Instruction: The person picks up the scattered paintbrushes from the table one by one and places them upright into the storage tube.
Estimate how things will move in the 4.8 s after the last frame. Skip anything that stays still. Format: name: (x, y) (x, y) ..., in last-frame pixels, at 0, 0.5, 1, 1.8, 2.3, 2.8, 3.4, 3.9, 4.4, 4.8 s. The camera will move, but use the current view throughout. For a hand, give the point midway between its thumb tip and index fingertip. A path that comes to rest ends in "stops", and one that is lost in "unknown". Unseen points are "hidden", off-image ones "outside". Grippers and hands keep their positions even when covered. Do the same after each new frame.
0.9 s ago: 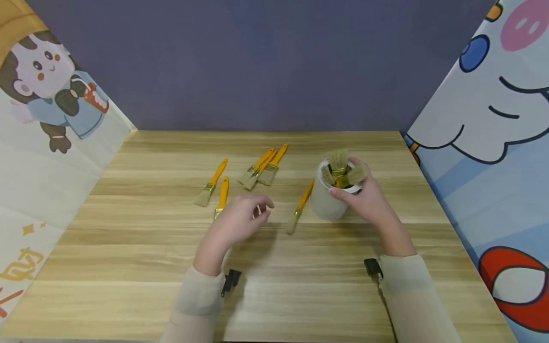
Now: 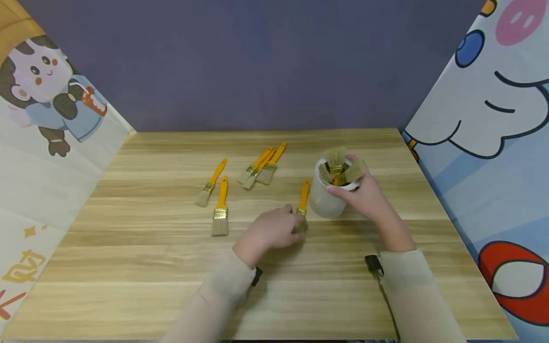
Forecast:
narrow paintbrush with orange handle: (303, 204) (292, 204) (295, 202) (288, 144) (312, 142) (326, 159) hidden hidden hidden hidden
wide paintbrush with orange handle: (221, 208) (221, 208) (221, 208) (221, 208) (221, 208) (221, 208) (221, 208) (221, 208) (230, 202) (233, 203)
left hand: (309, 235) (278, 213) (293, 213) (279, 146) (307, 133) (323, 137) (284, 143) (235, 180) (223, 214) (220, 222)

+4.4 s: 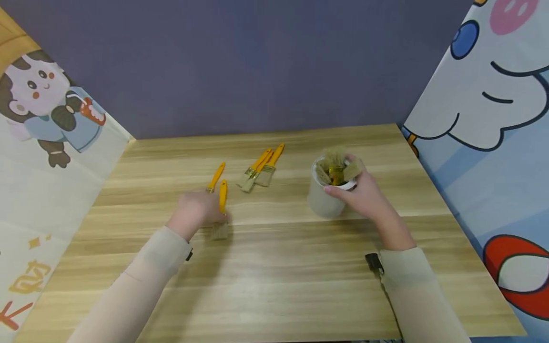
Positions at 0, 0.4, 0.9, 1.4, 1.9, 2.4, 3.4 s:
wide paintbrush with orange handle: (222, 208) (226, 208) (228, 208) (238, 207) (235, 213) (247, 194) (325, 153)
left hand: (222, 218) (219, 226) (221, 226) (222, 224) (222, 223) (233, 208) (309, 143)

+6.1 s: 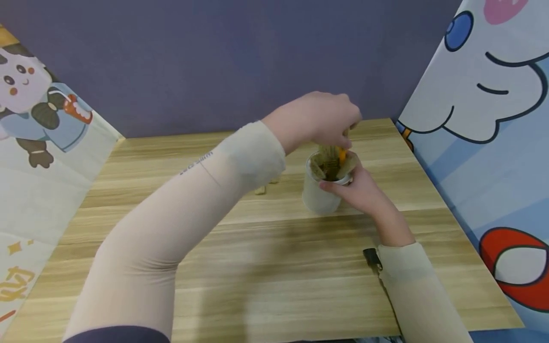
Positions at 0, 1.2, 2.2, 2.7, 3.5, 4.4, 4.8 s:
wide paintbrush with orange handle: (343, 145) (334, 157) stops
narrow paintbrush with orange handle: hidden (203, 186) (207, 183) (206, 182) (190, 168) (200, 126) (228, 113)
left hand: (353, 140) (257, 142) (197, 197) (198, 197) (185, 169) (196, 125) (221, 112)

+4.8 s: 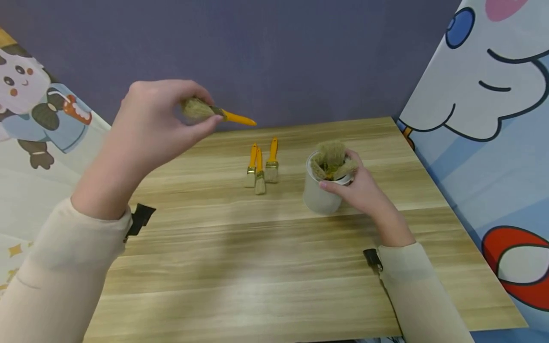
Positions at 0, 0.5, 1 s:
narrow paintbrush with orange handle: (220, 113) (234, 118) (242, 129)
left hand: (214, 112) (231, 119) (238, 128)

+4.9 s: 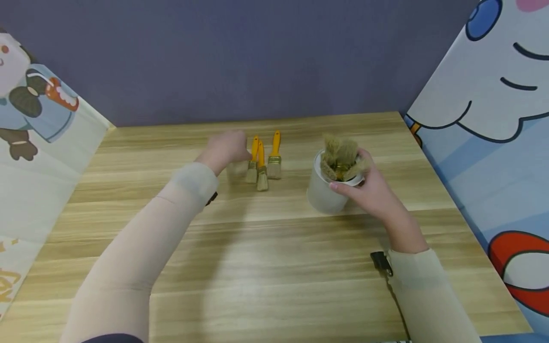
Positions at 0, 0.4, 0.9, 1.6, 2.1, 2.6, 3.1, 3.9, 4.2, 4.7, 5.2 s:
narrow paintbrush with orange handle: (253, 161) (254, 156) (250, 160) (242, 144) (230, 129) (224, 121) (242, 109) (315, 126) (331, 140) (356, 148) hidden
left hand: (246, 158) (252, 170) (243, 174) (233, 149) (228, 124) (224, 115) (240, 103) (312, 116) (333, 132) (354, 158) (358, 143)

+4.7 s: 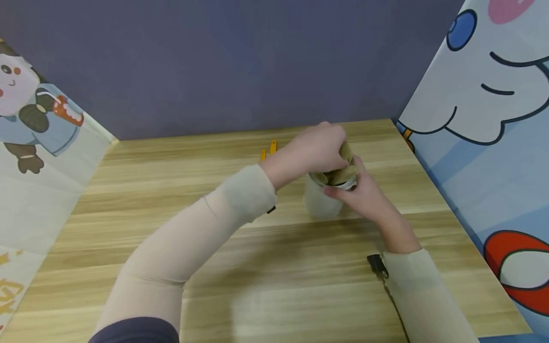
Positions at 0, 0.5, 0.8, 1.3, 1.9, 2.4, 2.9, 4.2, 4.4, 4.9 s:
narrow paintbrush with orange handle: (263, 155) (263, 155) (263, 155) (263, 155) (263, 155) (263, 155) (261, 174) (238, 124) (257, 106) (334, 111)
left hand: (343, 161) (345, 148) (344, 170) (347, 155) (332, 159) (283, 156) (259, 190) (236, 103) (254, 82) (338, 76)

